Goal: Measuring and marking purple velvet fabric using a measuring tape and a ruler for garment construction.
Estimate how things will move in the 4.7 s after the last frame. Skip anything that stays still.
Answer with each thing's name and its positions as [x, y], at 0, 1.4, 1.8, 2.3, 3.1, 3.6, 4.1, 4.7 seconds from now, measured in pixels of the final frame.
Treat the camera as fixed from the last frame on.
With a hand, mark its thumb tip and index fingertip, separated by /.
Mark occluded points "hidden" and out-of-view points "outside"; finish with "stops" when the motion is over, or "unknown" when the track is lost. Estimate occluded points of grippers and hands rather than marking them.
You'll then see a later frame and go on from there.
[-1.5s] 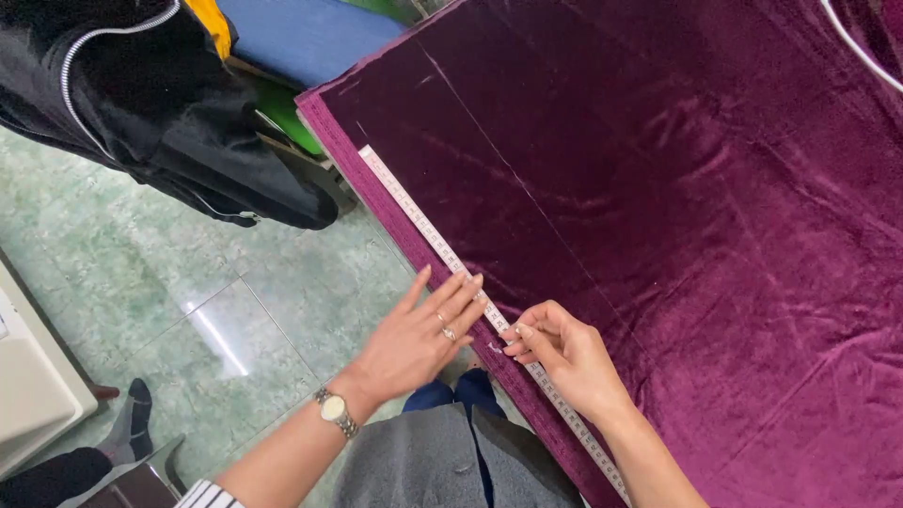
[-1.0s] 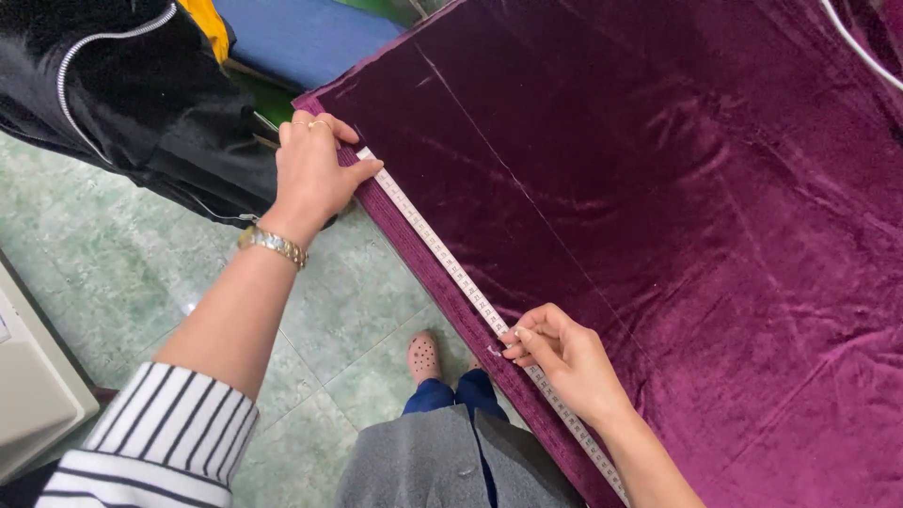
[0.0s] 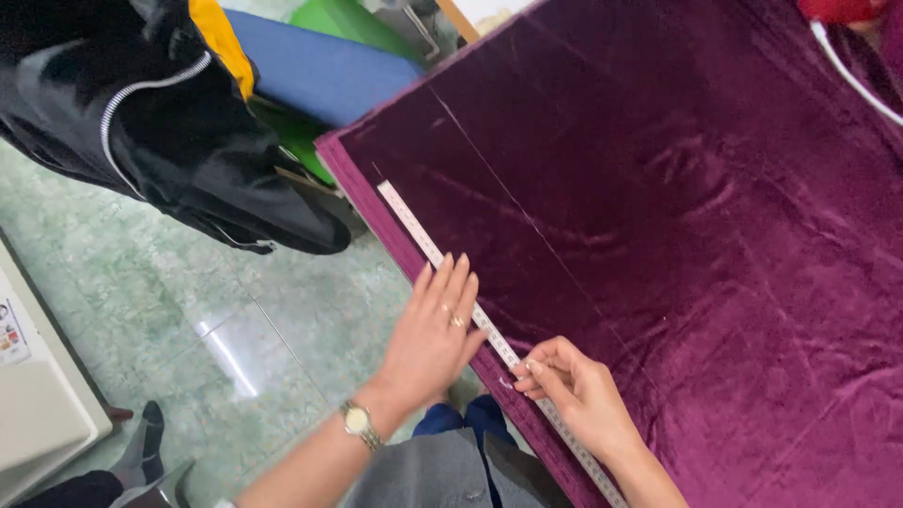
white and yellow measuring tape: [498, 343] [486, 330] [467, 307] [452, 296] [452, 297] [454, 295] [459, 297] [498, 369]
small white tailor's chalk: [528, 367] [527, 362] [430, 204] [373, 170] [367, 184] [372, 186] [379, 181] [584, 361]
left hand: [490, 328]/[479, 276] [425, 240]/[398, 196] [425, 243]/[396, 198] [421, 240]/[391, 197] [419, 243]/[390, 199] [422, 244]/[392, 199] [425, 245]/[394, 199] [418, 262]/[398, 209]
right hand: [532, 366]/[526, 370] [532, 358]/[526, 365] [429, 200]/[429, 200] [372, 166]/[371, 165] [369, 178]/[373, 177] [370, 183]/[378, 179] [381, 172]/[384, 173] [586, 365]/[585, 360]

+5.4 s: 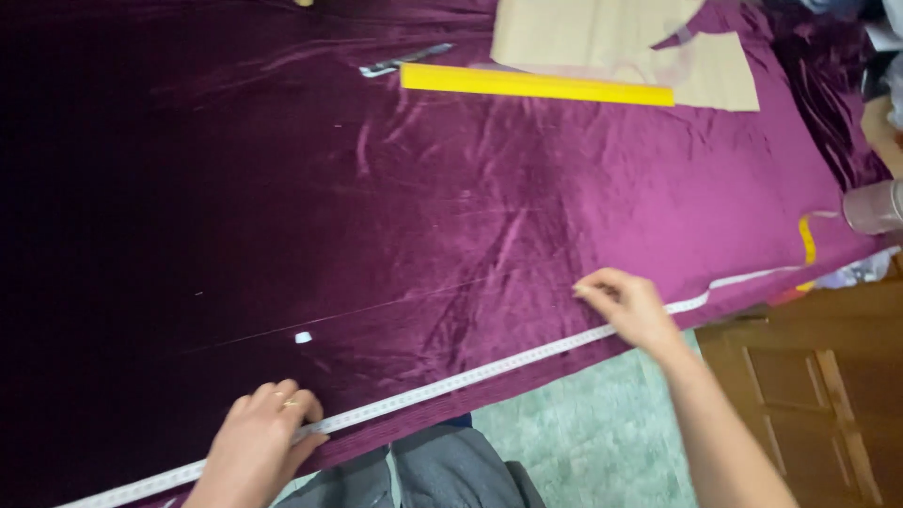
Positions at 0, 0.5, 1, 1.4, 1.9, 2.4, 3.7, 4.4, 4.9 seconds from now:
white and yellow measuring tape: [451, 382] [554, 347] [529, 290] [499, 167] [487, 167] stops
left hand: [324, 438]/[314, 426] [276, 436]/[266, 449] unknown
right hand: [577, 293]/[575, 291] [694, 309]/[679, 298] [694, 252]/[692, 255] [638, 146]/[633, 148] [607, 143]/[610, 146] [570, 144]/[574, 143] [550, 144]/[572, 149] [551, 146]/[566, 133] [563, 144]/[554, 129]

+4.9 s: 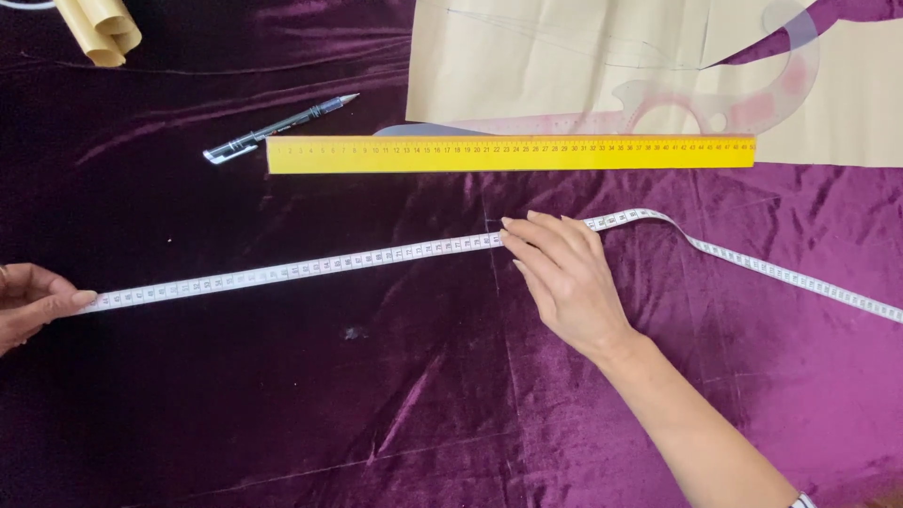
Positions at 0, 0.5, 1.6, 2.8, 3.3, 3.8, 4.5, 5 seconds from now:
white and yellow measuring tape: [423, 250] [423, 250] [210, 288] [242, 287] [248, 291] [245, 290] [225, 290] [219, 290]
left hand: [91, 295]/[79, 305] [92, 296]/[78, 306] outside outside outside outside [66, 275]/[53, 200] outside
right hand: [517, 259]/[502, 237] [515, 269]/[498, 247] [544, 271]/[508, 250] [514, 280]/[495, 255] [510, 286]/[491, 264] [512, 285]/[494, 264] [467, 274]/[448, 255] [480, 277]/[463, 259]

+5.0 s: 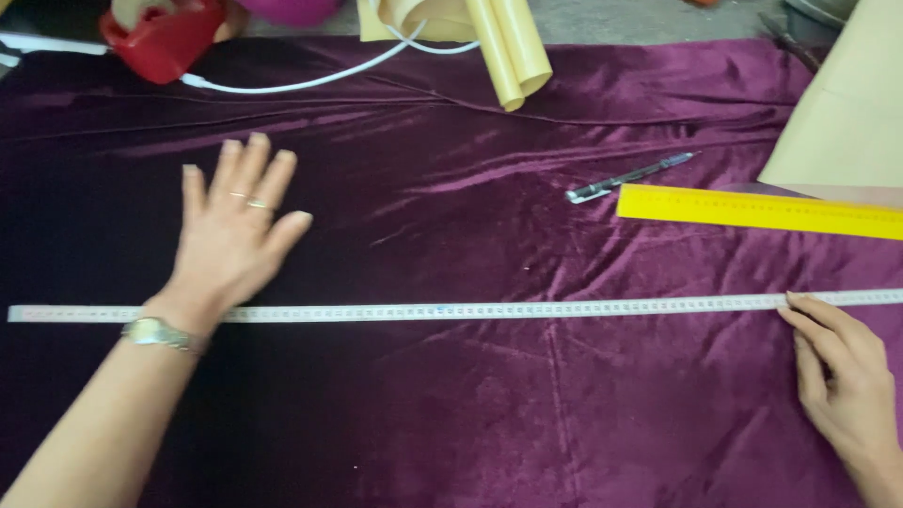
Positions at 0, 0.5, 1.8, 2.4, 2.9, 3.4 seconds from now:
white and yellow measuring tape: [466, 310] [598, 305] [738, 306] [747, 310] [700, 316] [605, 323]
left hand: [305, 221]/[289, 157] [427, 285]/[428, 242] [537, 318]/[527, 305] [540, 321]/[528, 310] [561, 318]/[554, 312] [573, 396]/[578, 335]
right hand: [799, 332]/[782, 313] [852, 328]/[834, 307] [859, 314]/[858, 305] [872, 316]/[872, 306] [787, 364]/[783, 334] [778, 363]/[769, 337]

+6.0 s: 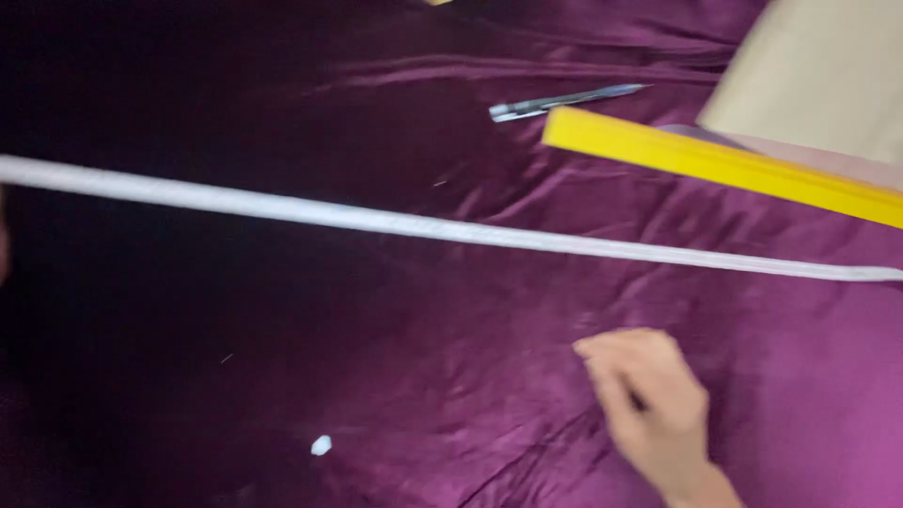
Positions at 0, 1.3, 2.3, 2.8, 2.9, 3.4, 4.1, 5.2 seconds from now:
white and yellow measuring tape: [451, 230] [153, 199] [93, 204] outside outside [15, 176] [20, 174] [12, 175]
small white tailor's chalk: [322, 444] [86, 273] outside outside outside outside outside outside
left hand: outside/[18, 184] [23, 161]/outside [16, 155]/outside [11, 163]/outside [14, 162]/outside [19, 160]/outside [27, 166]/outside [29, 169]/outside
right hand: [596, 364]/[585, 358] [105, 279]/[112, 265] outside outside outside outside outside outside

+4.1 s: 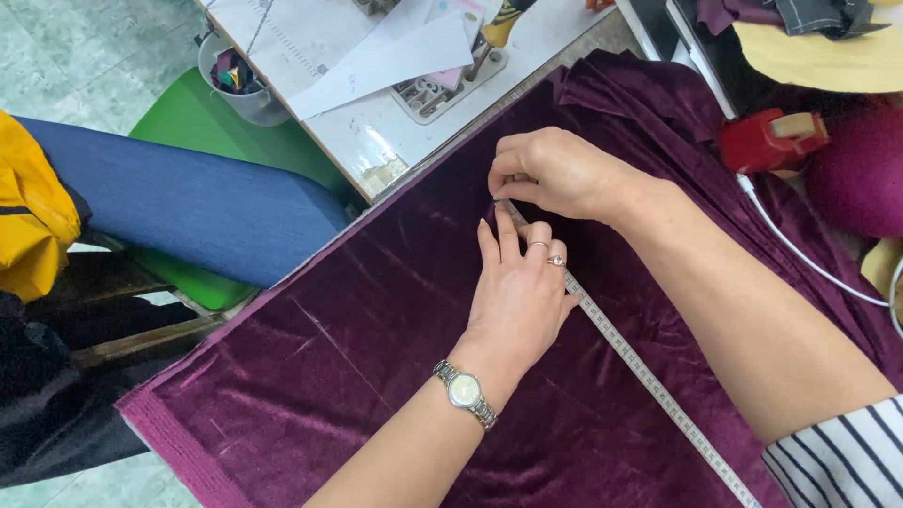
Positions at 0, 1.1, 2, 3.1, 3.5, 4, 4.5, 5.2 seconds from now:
white and yellow measuring tape: [628, 353] [629, 355] outside outside stops
yellow ruler: outside outside outside outside outside outside outside [604, 444]
small white tailor's chalk: [498, 196] [572, 224] outside outside outside outside outside [723, 387]
left hand: [574, 300]/[541, 256] [574, 303]/[546, 247] [605, 351]/[602, 339] outside outside outside outside outside/[241, 485]
right hand: [503, 192]/[501, 193] [574, 231]/[577, 228] outside outside outside outside outside [726, 383]/[740, 388]

